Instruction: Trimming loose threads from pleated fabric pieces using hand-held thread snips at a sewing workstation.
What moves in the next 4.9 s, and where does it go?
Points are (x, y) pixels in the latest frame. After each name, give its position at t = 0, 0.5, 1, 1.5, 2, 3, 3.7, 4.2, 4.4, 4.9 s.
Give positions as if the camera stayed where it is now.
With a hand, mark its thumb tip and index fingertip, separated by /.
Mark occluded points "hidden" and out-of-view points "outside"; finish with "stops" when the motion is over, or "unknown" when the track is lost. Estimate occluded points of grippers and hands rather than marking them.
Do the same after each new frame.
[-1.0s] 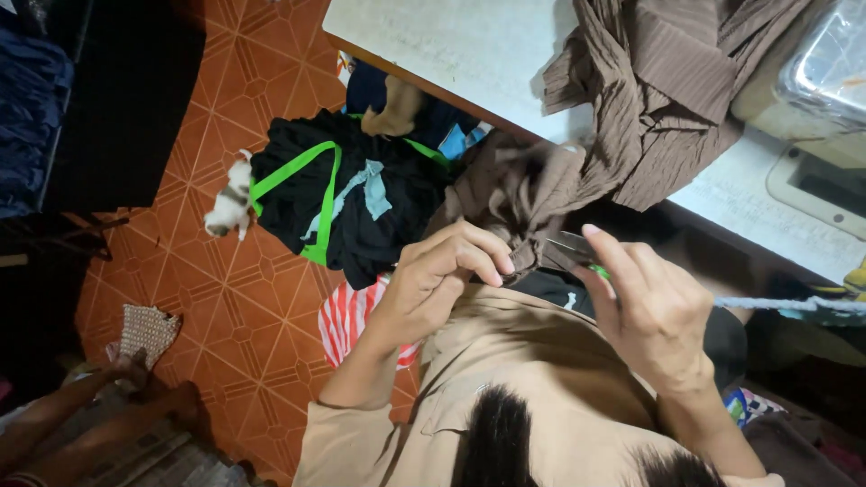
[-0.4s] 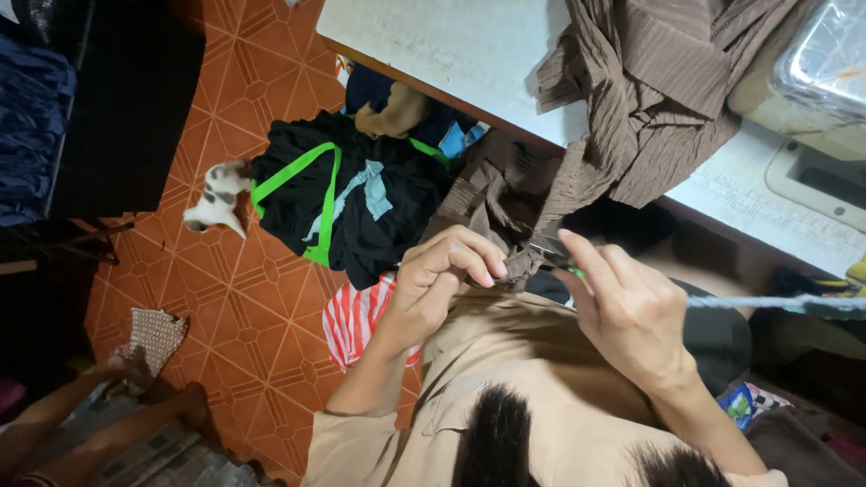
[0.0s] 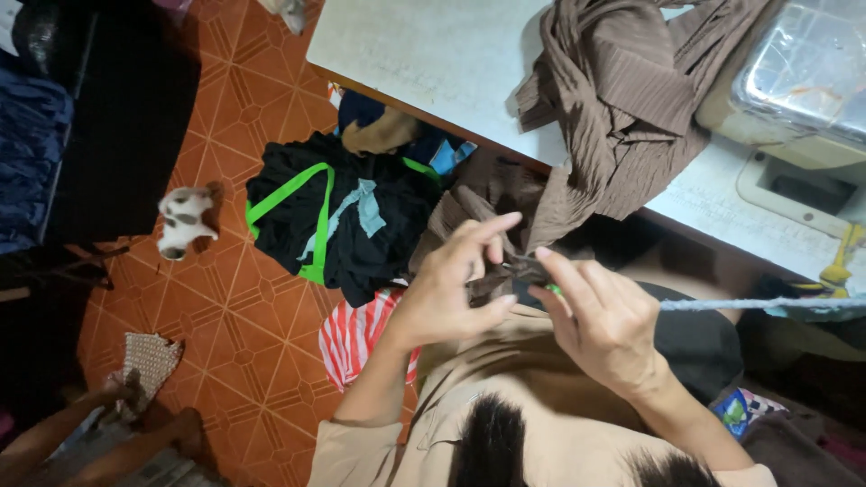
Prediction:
green-handled thread snips: (549, 287) (576, 239) (550, 184) (721, 350) (629, 324) (624, 324) (670, 315) (654, 300) (666, 280) (620, 222)
brown pleated fabric piece: (503, 216) (493, 212) (478, 216) (461, 241) (464, 258) (506, 239) (545, 251) stops
brown pleated fabric piece: (629, 81) (629, 81) (629, 81) (629, 81) (629, 81) (629, 81) (618, 90) (613, 120) (631, 129) (590, 175)
left hand: (504, 296)/(517, 224) (460, 228)/(468, 260) (471, 248)/(468, 286) (411, 321)/(424, 302) (396, 305)/(382, 267) (428, 298)/(428, 268) outside (583, 194)/(570, 149) (610, 116)/(598, 83) (536, 215)/(538, 207)
right hand: (535, 289)/(546, 253) (572, 245)/(586, 212) (551, 203)/(552, 173) (651, 358)/(649, 325) (598, 335)/(607, 336) (633, 330)/(625, 308) (676, 318)/(650, 294) (624, 312)/(645, 267) (639, 298)/(678, 253) (619, 231)/(641, 205)

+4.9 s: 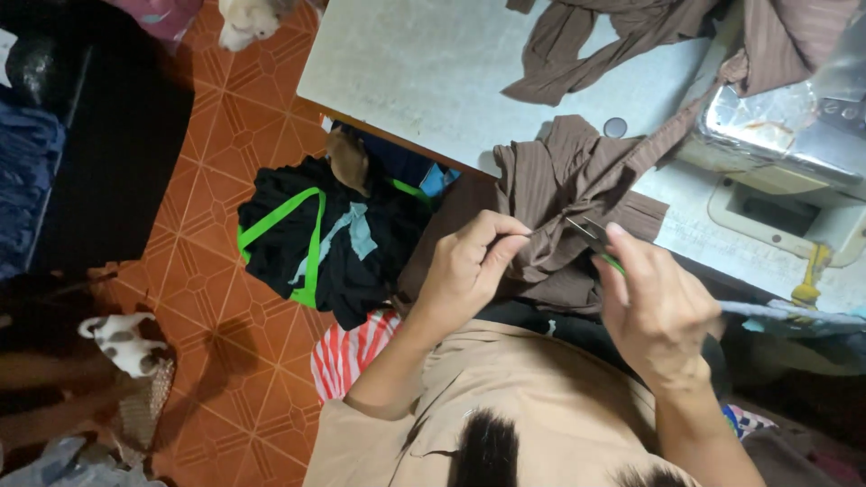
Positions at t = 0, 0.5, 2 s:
green-handled thread snips: (599, 246) (697, 272) (696, 312)
brown pleated fabric piece: (568, 203) (624, 171) (557, 330)
left hand: (519, 241)/(521, 233) (630, 133)/(622, 85) (381, 282)/(396, 265)
right hand: (599, 255)/(618, 230) (673, 281)/(723, 245) (663, 303)/(666, 307)

